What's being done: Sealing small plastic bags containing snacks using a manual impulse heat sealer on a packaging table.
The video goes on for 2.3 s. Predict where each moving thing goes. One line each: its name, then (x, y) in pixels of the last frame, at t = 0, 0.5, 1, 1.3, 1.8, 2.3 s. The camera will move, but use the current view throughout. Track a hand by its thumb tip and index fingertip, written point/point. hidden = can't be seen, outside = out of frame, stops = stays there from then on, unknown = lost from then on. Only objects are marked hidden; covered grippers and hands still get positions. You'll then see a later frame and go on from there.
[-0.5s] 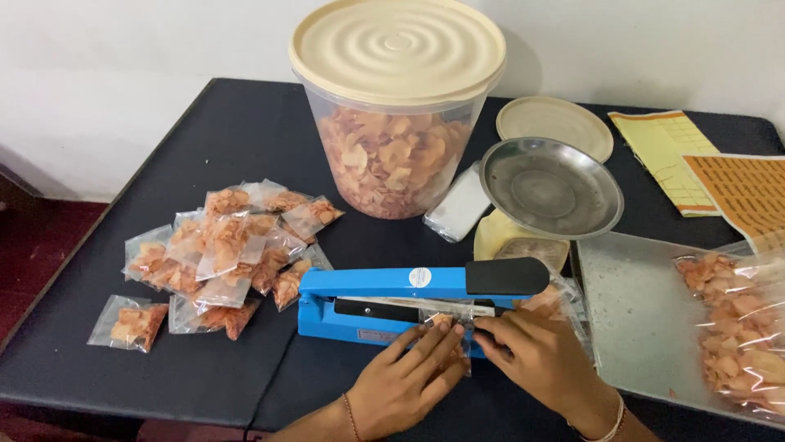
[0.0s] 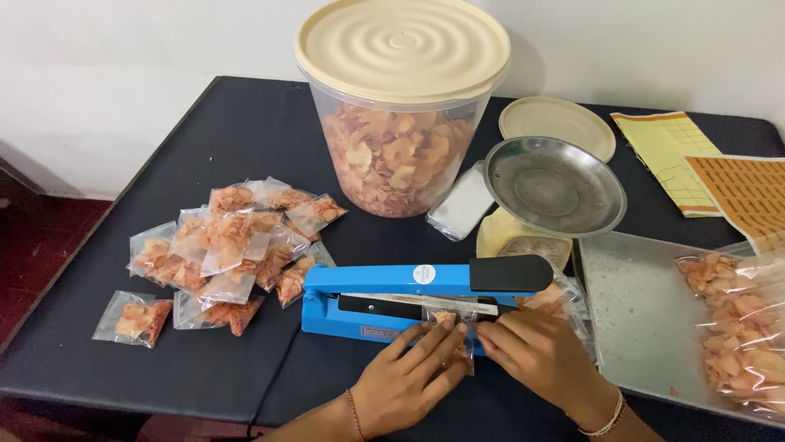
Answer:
right hand: (483, 335)/(480, 331) (475, 340)/(481, 337) (476, 337)/(480, 339) (475, 337)/(480, 341) (502, 355)/(502, 349) (481, 241)/(481, 232)

